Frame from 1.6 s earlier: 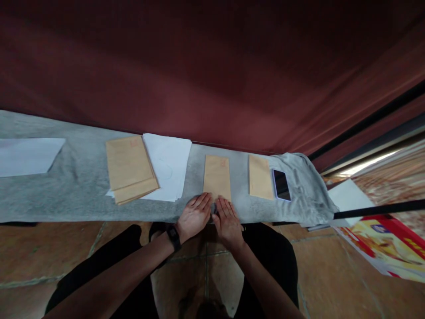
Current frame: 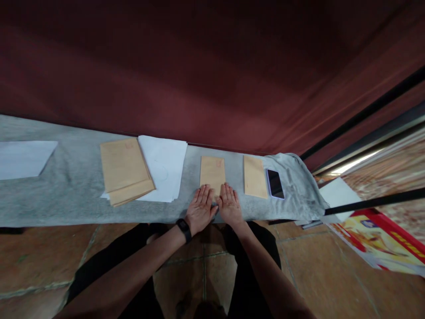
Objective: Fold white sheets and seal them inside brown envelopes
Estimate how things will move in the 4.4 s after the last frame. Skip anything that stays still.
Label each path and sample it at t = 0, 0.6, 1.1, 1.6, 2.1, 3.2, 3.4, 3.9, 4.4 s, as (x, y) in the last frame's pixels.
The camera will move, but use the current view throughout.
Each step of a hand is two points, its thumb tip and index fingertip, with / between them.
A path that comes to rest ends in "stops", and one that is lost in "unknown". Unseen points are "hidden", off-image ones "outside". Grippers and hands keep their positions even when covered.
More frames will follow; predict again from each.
left hand: (216, 206)/(213, 191) (214, 195)/(214, 182) (210, 191)/(207, 177) (210, 191)/(207, 177) (215, 193)/(207, 178) (215, 194)/(208, 178) (214, 194)/(207, 178) (213, 193)/(206, 179) (217, 191)/(214, 180)
right hand: (219, 199)/(222, 186) (220, 198)/(223, 186) (223, 198)/(226, 187) (215, 185)/(214, 176) (218, 173)/(221, 165) (214, 202)/(216, 187) (214, 203)/(216, 187) (214, 201)/(217, 186) (216, 198)/(217, 186)

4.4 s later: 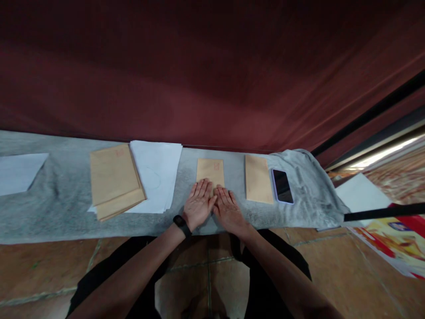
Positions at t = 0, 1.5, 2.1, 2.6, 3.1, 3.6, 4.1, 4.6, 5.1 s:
small brown envelope: (210, 183) (210, 183) (211, 184) (211, 183) (211, 181) (214, 174) (211, 182) stops
left hand: (214, 197)/(211, 185) (221, 176)/(220, 165) (216, 189)/(216, 176) (207, 192)/(202, 179) (204, 187)/(206, 180) (214, 195)/(212, 189) (203, 201)/(199, 187) (202, 200)/(202, 189) (206, 208)/(213, 200)
right hand: (214, 206)/(215, 191) (209, 208)/(214, 195) (210, 213)/(214, 197) (208, 213)/(214, 194) (210, 204)/(214, 185) (216, 188)/(214, 178) (226, 189)/(221, 183) (217, 184)/(216, 173) (218, 178)/(220, 168)

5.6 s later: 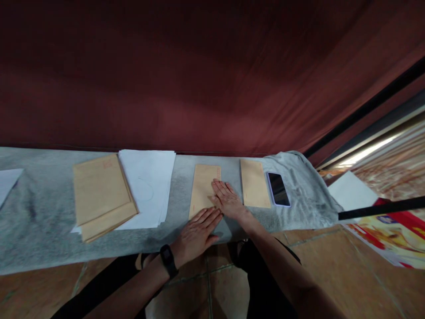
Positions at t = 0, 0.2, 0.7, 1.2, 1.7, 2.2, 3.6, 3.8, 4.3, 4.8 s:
left hand: (218, 238)/(223, 217) (219, 242)/(224, 219) (216, 238)/(222, 226) (210, 238)/(222, 230) (218, 240)/(223, 220) (217, 244)/(223, 220) (219, 241)/(219, 217) (219, 241)/(217, 215) (215, 236)/(209, 211) (206, 231)/(205, 210)
right hand: (213, 199)/(212, 184) (214, 203)/(210, 188) (215, 219)/(208, 204) (216, 225)/(207, 212) (210, 196)/(209, 183) (204, 181)/(209, 171) (212, 194)/(218, 181) (214, 196)/(219, 183) (217, 202)/(222, 189) (209, 222)/(211, 205)

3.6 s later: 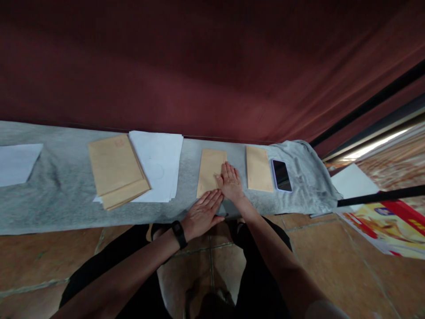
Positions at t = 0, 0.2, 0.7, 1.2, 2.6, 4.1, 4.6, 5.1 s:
left hand: (224, 217)/(224, 197) (224, 217)/(222, 195) (220, 213)/(215, 191) (212, 208)/(211, 190) (215, 197)/(220, 185) (211, 197)/(215, 188) (215, 192)/(216, 185) (221, 203)/(223, 187)
right hand: (218, 176)/(224, 165) (220, 179)/(225, 167) (222, 184)/(227, 172) (214, 201)/(217, 186) (215, 214)/(220, 196) (230, 195)/(227, 192) (230, 188)/(227, 187) (215, 187)/(215, 177)

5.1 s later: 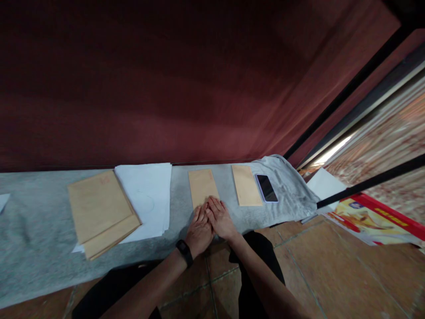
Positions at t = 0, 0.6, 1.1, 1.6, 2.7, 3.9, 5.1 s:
left hand: (216, 226)/(216, 210) (214, 235)/(210, 214) (211, 238)/(206, 216) (213, 238)/(208, 217) (211, 240)/(206, 218) (204, 228)/(205, 218) (198, 215)/(198, 206)
right hand: (208, 211)/(207, 201) (216, 209)/(217, 196) (219, 212)/(219, 200) (204, 203)/(207, 190) (214, 225)/(216, 210) (220, 221)/(220, 210) (214, 207)/(217, 211)

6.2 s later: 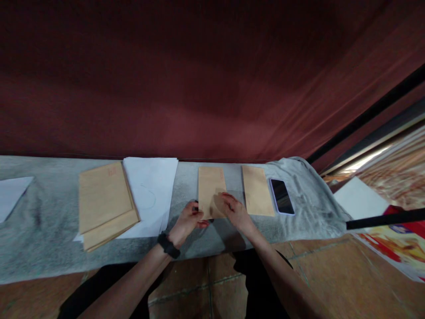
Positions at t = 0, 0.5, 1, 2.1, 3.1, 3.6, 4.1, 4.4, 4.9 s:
left hand: (207, 213)/(202, 209) (207, 212)/(200, 204) (203, 215)/(203, 203) (227, 236)/(230, 216) (229, 240)/(230, 219) (229, 240)/(228, 222) (229, 239)/(230, 219) (229, 241)/(230, 217) (225, 241)/(220, 214)
right hand: (224, 203)/(217, 198) (216, 190)/(217, 179) (215, 189)/(219, 178) (214, 193)/(214, 182) (215, 198)/(213, 186) (218, 210)/(212, 199) (216, 200)/(212, 189) (216, 193)/(216, 182) (217, 196)/(222, 184)

